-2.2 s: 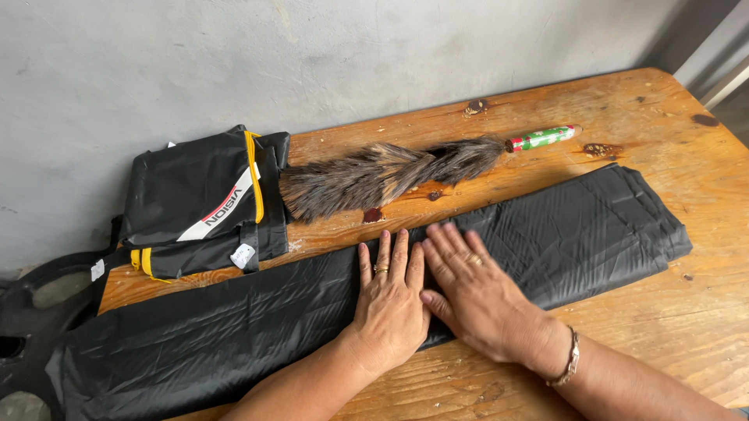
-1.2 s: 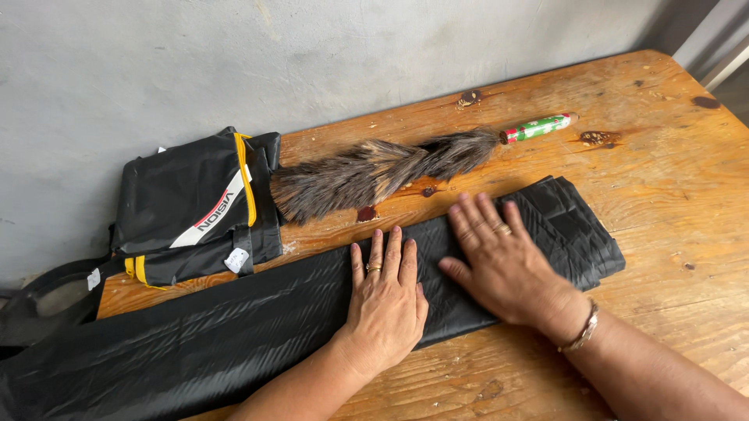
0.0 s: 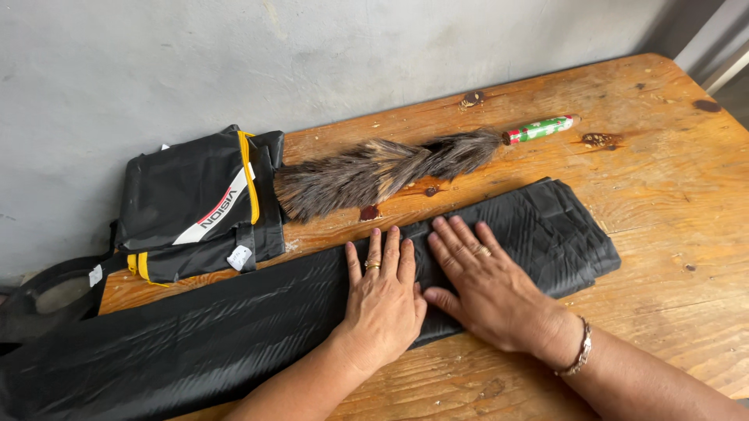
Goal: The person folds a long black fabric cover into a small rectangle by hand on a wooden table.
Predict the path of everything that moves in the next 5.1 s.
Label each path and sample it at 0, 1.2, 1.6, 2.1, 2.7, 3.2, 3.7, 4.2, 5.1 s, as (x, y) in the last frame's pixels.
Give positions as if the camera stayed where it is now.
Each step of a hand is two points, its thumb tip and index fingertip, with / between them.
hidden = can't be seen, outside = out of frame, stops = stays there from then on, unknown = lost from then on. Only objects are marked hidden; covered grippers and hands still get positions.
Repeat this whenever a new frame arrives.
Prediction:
long black fabric cover: (295, 313) (272, 317) (266, 319) stops
right hand: (427, 302)/(430, 243) (420, 316)/(420, 253) (461, 250)/(478, 198) (436, 288)/(440, 230) (433, 291)/(437, 236) (445, 267)/(463, 214) (454, 261)/(467, 208) (428, 295)/(429, 237) (458, 253)/(478, 203)

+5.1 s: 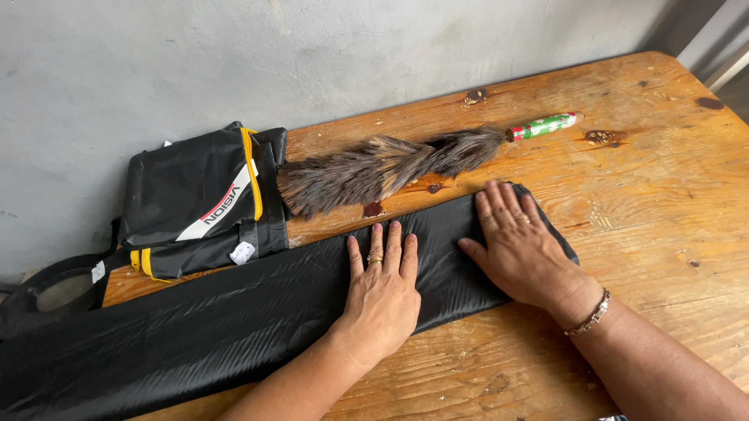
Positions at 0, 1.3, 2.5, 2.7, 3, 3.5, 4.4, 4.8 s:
left hand: (413, 296)/(413, 244) (413, 294)/(413, 241) (414, 293)/(412, 242) (416, 296)/(412, 244) (411, 295)/(413, 242) (417, 295)/(412, 243) (407, 285)/(395, 239) (403, 273)/(386, 232)
right hand: (461, 249)/(481, 199) (435, 292)/(440, 234) (433, 287)/(433, 232) (419, 317)/(410, 254) (450, 262)/(462, 208) (423, 304)/(421, 245) (454, 285)/(456, 236) (415, 321)/(406, 264)

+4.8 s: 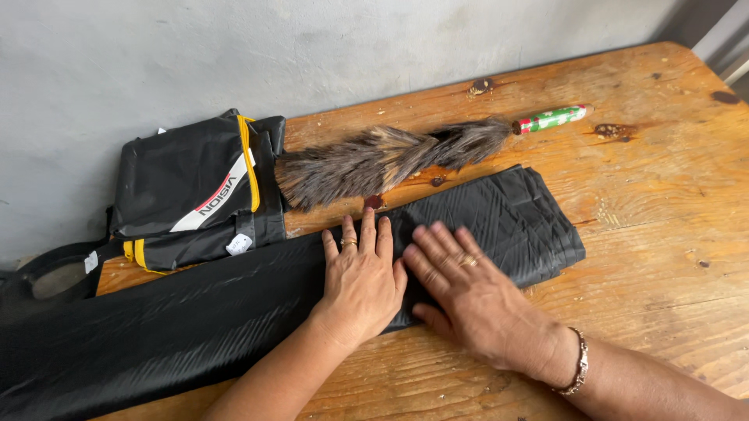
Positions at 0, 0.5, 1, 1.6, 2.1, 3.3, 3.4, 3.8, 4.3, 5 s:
long black fabric cover: (275, 302) (306, 294) (310, 293) (368, 259) (408, 233) (411, 237) stops
left hand: (403, 268)/(386, 225) (393, 255)/(368, 218) (392, 261)/(366, 220) (392, 259)/(367, 218) (396, 260)/(368, 220) (410, 268)/(382, 225) stops
right hand: (414, 317)/(406, 259) (469, 252)/(480, 217) (455, 265)/(461, 215) (443, 281)/(434, 228) (418, 306)/(414, 244) (407, 315)/(403, 249) (418, 289)/(416, 231) (433, 258)/(448, 203) (449, 238)/(462, 190) (461, 233)/(479, 180)

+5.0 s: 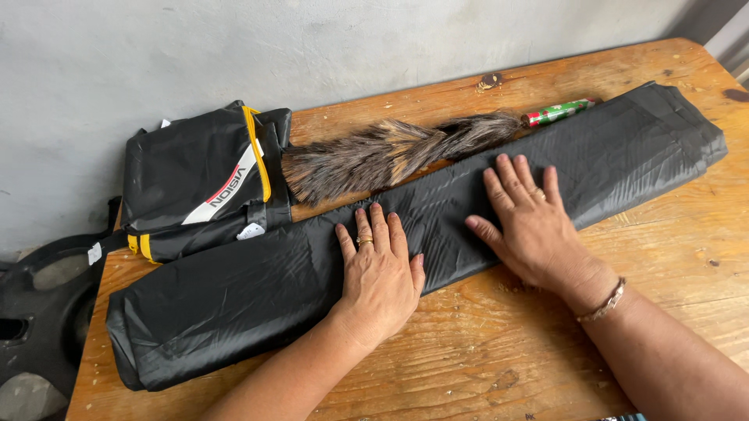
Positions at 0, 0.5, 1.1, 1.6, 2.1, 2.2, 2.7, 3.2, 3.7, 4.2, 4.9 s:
long black fabric cover: (421, 234) (423, 233) (422, 234) (421, 233) (422, 234) (422, 234) (422, 235) (424, 235) (449, 238) (479, 220) (515, 201)
left hand: (421, 263)/(394, 220) (421, 262)/(394, 220) (421, 262)/(394, 221) (421, 264)/(393, 219) (421, 262)/(393, 219) (422, 262)/(394, 219) (421, 263)/(393, 219) (408, 246)/(372, 206) (409, 249)/(389, 216) (413, 256)/(392, 219) (401, 252)/(381, 214)
right hand: (471, 230)/(490, 177) (455, 260)/(462, 202) (447, 273)/(449, 217) (438, 292)/(434, 235) (446, 270)/(448, 218) (442, 282)/(441, 228) (441, 279)/(443, 221) (443, 278)/(443, 219) (444, 279)/(450, 217) (420, 315)/(416, 249) (428, 302)/(425, 241)

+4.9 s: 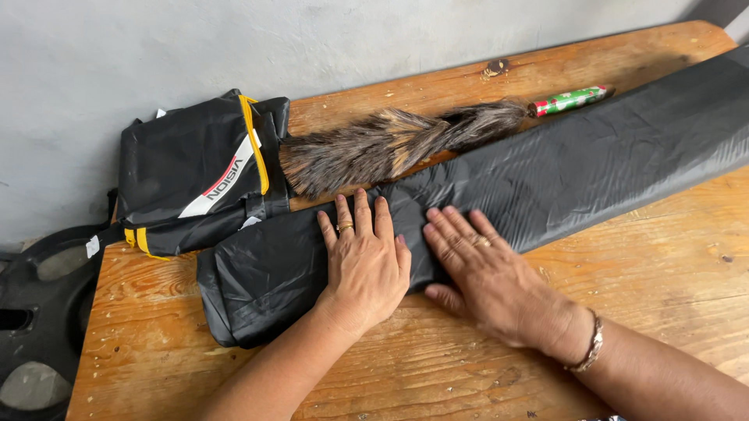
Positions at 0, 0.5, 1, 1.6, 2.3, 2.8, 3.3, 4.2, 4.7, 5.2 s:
long black fabric cover: (521, 194) (527, 187) (527, 187) (534, 202) (549, 217) (551, 217) (555, 217) (559, 216) (524, 247) (452, 261)
left hand: (401, 246)/(382, 207) (409, 248)/(387, 208) (407, 256)/(387, 208) (431, 274)/(406, 224) (403, 268)/(372, 224) (409, 268)/(376, 224) (441, 328)/(412, 247) (416, 300)/(397, 258) (390, 362)/(403, 263) (361, 348)/(360, 264)
right hand: (429, 298)/(427, 235) (422, 304)/(421, 233) (440, 267)/(451, 200) (448, 253)/(462, 197) (410, 339)/(409, 254) (435, 297)/(416, 266) (447, 300)/(425, 257) (418, 308)/(406, 255) (444, 264)/(467, 202) (488, 229)/(518, 173)

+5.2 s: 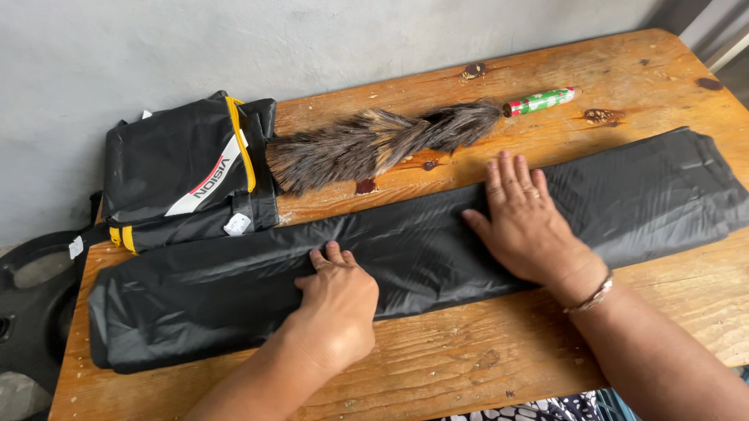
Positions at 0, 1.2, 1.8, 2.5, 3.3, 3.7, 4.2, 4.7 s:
long black fabric cover: (433, 253) (412, 276) (422, 253) (423, 255) (416, 248) (396, 254) (395, 252) (401, 248)
left hand: (347, 339)/(345, 259) (371, 279)/(344, 261) (429, 287)/(400, 245) (451, 318)/(424, 237) (402, 300)/(408, 249) (408, 283)/(405, 278) (420, 277)/(412, 226) (429, 284)/(427, 226)
right hand: (466, 222)/(493, 168) (476, 262)/(494, 235) (443, 277)/(450, 237) (461, 224)/(489, 171) (408, 316)/(415, 293) (402, 322)/(443, 326) (399, 332)/(424, 323) (432, 306)/(453, 308)

